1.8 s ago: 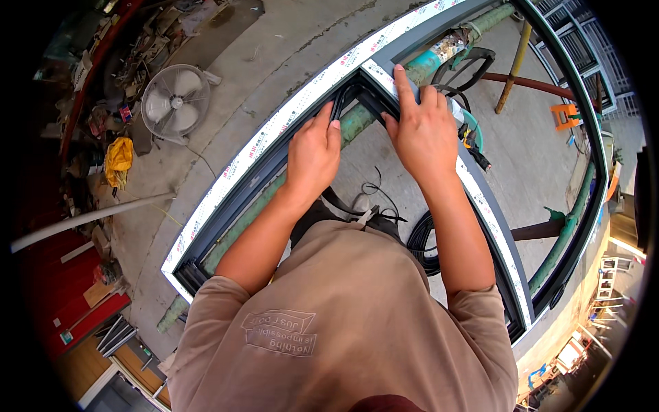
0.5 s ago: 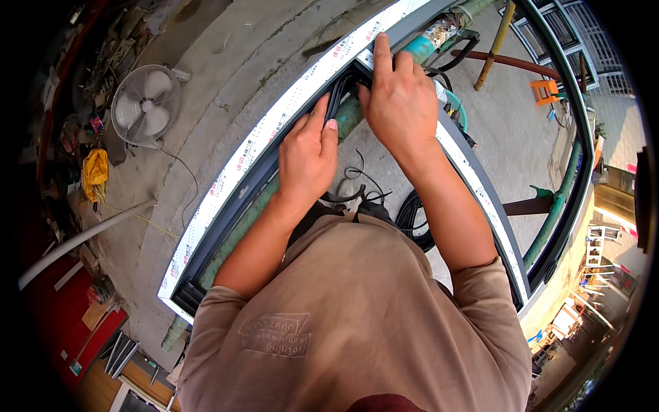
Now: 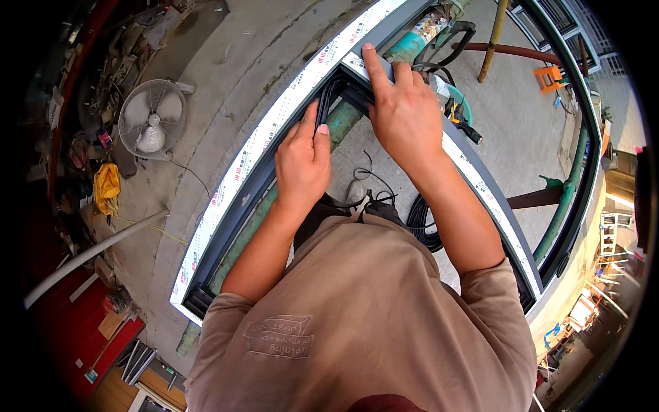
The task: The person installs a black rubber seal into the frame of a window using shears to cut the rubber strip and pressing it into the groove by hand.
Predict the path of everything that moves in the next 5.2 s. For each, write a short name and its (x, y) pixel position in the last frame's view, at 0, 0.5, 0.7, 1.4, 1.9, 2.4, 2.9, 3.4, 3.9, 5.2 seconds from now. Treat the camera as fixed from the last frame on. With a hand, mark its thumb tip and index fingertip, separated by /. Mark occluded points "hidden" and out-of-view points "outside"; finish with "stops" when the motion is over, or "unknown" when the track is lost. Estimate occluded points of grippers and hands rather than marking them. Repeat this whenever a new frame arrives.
black rubber seal strip: (325, 101) (317, 100) (314, 99) (278, 111) (304, 98) (310, 100) (310, 99) (309, 101) (319, 95) (317, 97)
black-handled metal shears: (564, 261) (564, 261) (564, 261) (564, 261) (565, 251) (566, 247) (585, 231) (491, 202) (496, 177) (492, 193)
left hand: (322, 128)/(312, 105) (313, 126)/(303, 103) (311, 123)/(301, 100) (281, 109)/(270, 90) (302, 122)/(289, 102) (312, 121)/(299, 101) (312, 123)/(300, 103) (317, 108)/(300, 99) (328, 90)/(309, 97) (328, 91)/(312, 89)
right hand: (384, 96)/(371, 49) (391, 105)/(374, 58) (398, 112)/(383, 64) (564, 206)/(575, 206) (562, 251)/(564, 251) (562, 253)/(561, 261) (575, 235)/(576, 234) (477, 223)/(496, 206) (482, 196)/(499, 184) (479, 206)/(497, 193)

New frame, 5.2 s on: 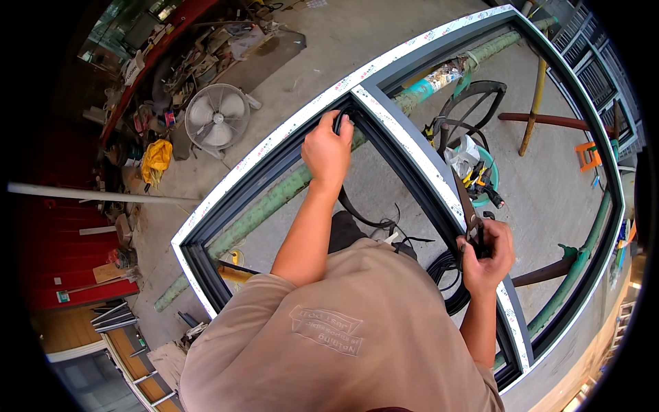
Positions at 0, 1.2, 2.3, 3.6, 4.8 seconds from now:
black rubber seal strip: (338, 122) (343, 155) (345, 155) (332, 146) (333, 152)
black-handled metal shears: (473, 221) (358, 223) (357, 226) (373, 212) (376, 199)
left hand: (346, 118)/(336, 115) (339, 171)/(335, 163) (342, 172)/(339, 165) (315, 152)/(328, 140) (316, 155)/(332, 147)
right hand: (461, 238)/(481, 226) (349, 233)/(361, 242) (345, 235)/(362, 238) (369, 225)/(386, 243) (373, 211)/(394, 230)

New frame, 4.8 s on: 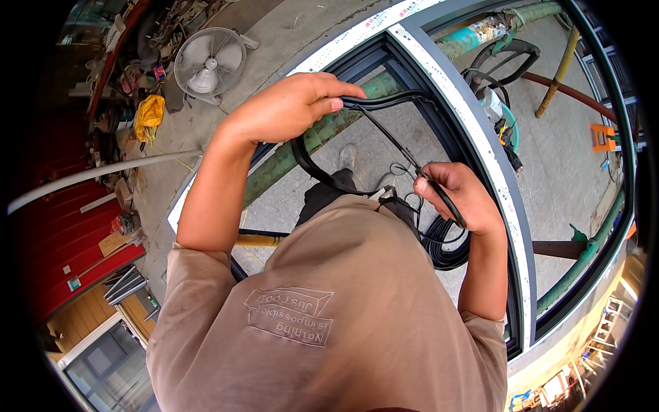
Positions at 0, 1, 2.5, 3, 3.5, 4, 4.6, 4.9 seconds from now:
black rubber seal strip: (360, 103) (359, 96) (362, 91) (330, 68) (333, 64) (362, 70) (382, 62) (383, 63)
black-handled metal shears: (417, 169) (433, 168) (432, 185) (554, 307) (541, 332) hidden hidden hidden
left hand: (339, 107)/(359, 96) (343, 102)/(357, 93) (343, 99)/(354, 92) (320, 73)/(326, 62) (322, 68)/(325, 56) (352, 80)/(352, 72) (376, 68)/(372, 65) (379, 70)/(375, 66)
right hand: (409, 180)/(429, 201) (404, 183)/(422, 188) (403, 208)/(429, 198) (535, 316)/(548, 318) (534, 335)/(537, 338) (572, 288)/(579, 282) (426, 90)/(447, 47) (421, 81)/(448, 61)

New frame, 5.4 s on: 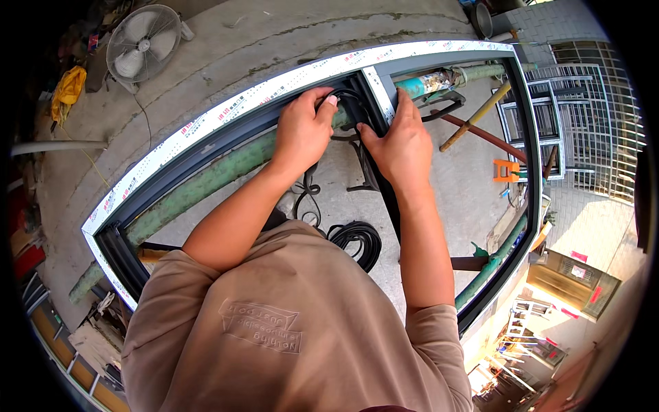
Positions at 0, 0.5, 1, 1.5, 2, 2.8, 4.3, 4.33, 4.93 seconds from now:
left hand: (335, 98)/(330, 93) (340, 95)/(334, 91) (341, 95)/(337, 92) (347, 92)/(341, 91) (347, 86)/(345, 91) (346, 88)/(343, 92) (344, 86)/(339, 90) (343, 86)/(338, 90) (340, 95)/(327, 86)
right hand: (365, 128)/(405, 92) (368, 126)/(406, 94) (359, 103)/(398, 81) (356, 99)/(393, 86) (356, 100)/(390, 92) (365, 123)/(398, 97) (366, 133)/(398, 124) (366, 132)/(398, 123) (356, 99)/(389, 99)

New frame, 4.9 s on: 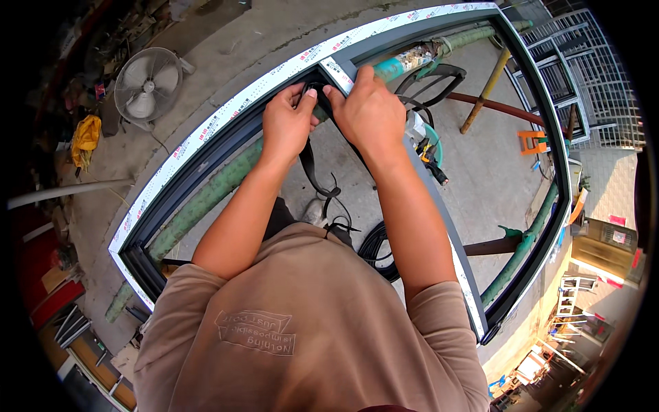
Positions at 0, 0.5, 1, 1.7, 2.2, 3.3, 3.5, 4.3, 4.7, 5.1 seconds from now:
black rubber seal strip: (314, 89) (308, 93) (298, 128) (285, 112) (284, 104) (283, 100) (285, 98) (284, 97) (282, 95) (278, 102)
left hand: (314, 93)/(305, 88) (306, 95)/(300, 92) (298, 101)/(288, 96) (294, 83)/(282, 68) (300, 78)/(273, 73) (298, 77)/(270, 72) (298, 77)/(270, 72) (301, 71)/(271, 64) (301, 69)/(267, 65) (294, 70)/(267, 61)
right hand: (330, 93)/(363, 84) (316, 138)/(327, 116) (291, 144)/(300, 131) (279, 124)/(294, 96) (277, 112)/(298, 89) (282, 109)/(302, 84) (285, 104)/(304, 83) (277, 104)/(297, 85) (283, 97)/(296, 83) (273, 105)/(284, 101)

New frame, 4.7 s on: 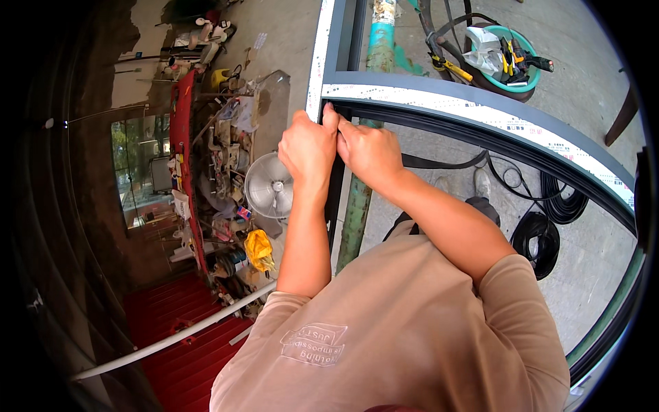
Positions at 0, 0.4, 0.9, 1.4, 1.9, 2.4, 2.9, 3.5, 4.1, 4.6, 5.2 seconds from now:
black rubber seal strip: (338, 137) (343, 143) (332, 138) (336, 136) (337, 132) (336, 132) (336, 129) (340, 134) (356, 129) (360, 116) (360, 119)
left hand: (328, 109)/(309, 128) (326, 114)/(306, 125) (327, 113)/(309, 123) (329, 114)/(313, 128) (329, 116)/(310, 125) (327, 115)/(308, 123) (328, 114)/(308, 121) (341, 163)/(330, 149) (373, 136)/(354, 133) stops
right hand: (339, 138)/(338, 120) (338, 150)/(346, 138) (338, 141)/(344, 143) (338, 129)/(345, 134) (341, 134)/(346, 138) (336, 143)/(338, 115) (338, 138)/(337, 116) (341, 134)/(349, 121) (355, 124)/(356, 107) (358, 87)/(338, 57) (356, 88)/(349, 62)

